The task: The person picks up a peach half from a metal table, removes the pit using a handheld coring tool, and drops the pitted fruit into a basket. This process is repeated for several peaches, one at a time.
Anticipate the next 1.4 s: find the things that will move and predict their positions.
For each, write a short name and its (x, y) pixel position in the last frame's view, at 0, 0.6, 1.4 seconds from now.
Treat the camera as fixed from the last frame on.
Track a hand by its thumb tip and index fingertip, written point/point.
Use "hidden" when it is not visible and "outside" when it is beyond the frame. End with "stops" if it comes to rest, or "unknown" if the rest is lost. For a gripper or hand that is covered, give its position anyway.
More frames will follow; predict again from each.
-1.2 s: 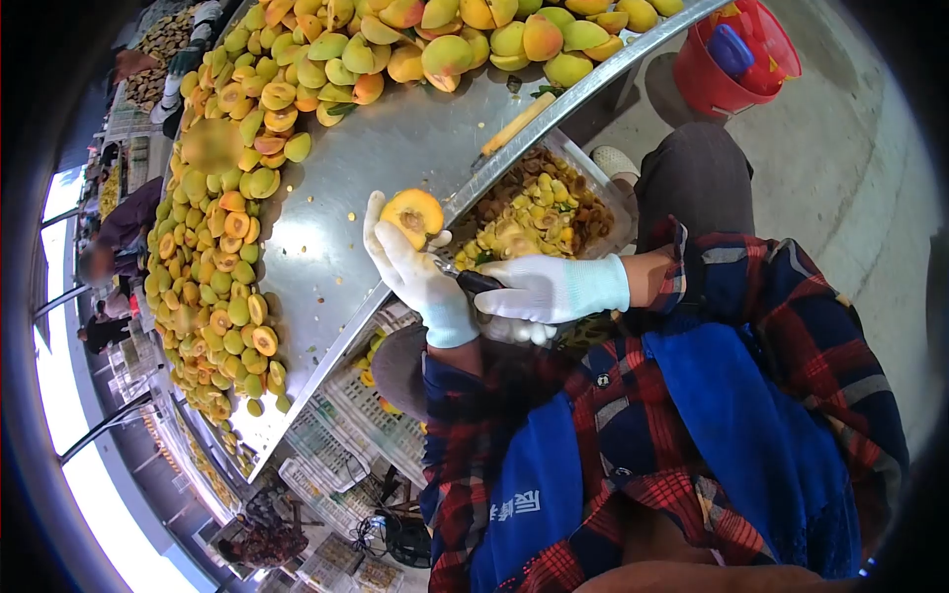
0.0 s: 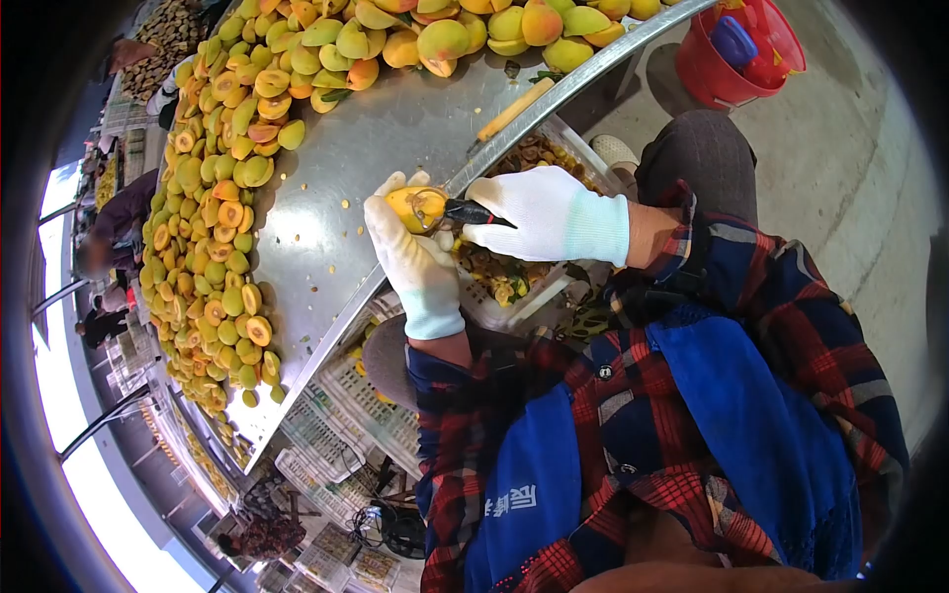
yellow peach half: (415, 208) (441, 236) (425, 245)
black-handled coring tool: (463, 212) (474, 219) (466, 243)
left hand: (364, 206)/(400, 177) (403, 204)/(416, 201) (365, 220)/(428, 206)
right hand: (476, 236)/(490, 214) (498, 235)/(505, 208) (484, 259)/(484, 227)

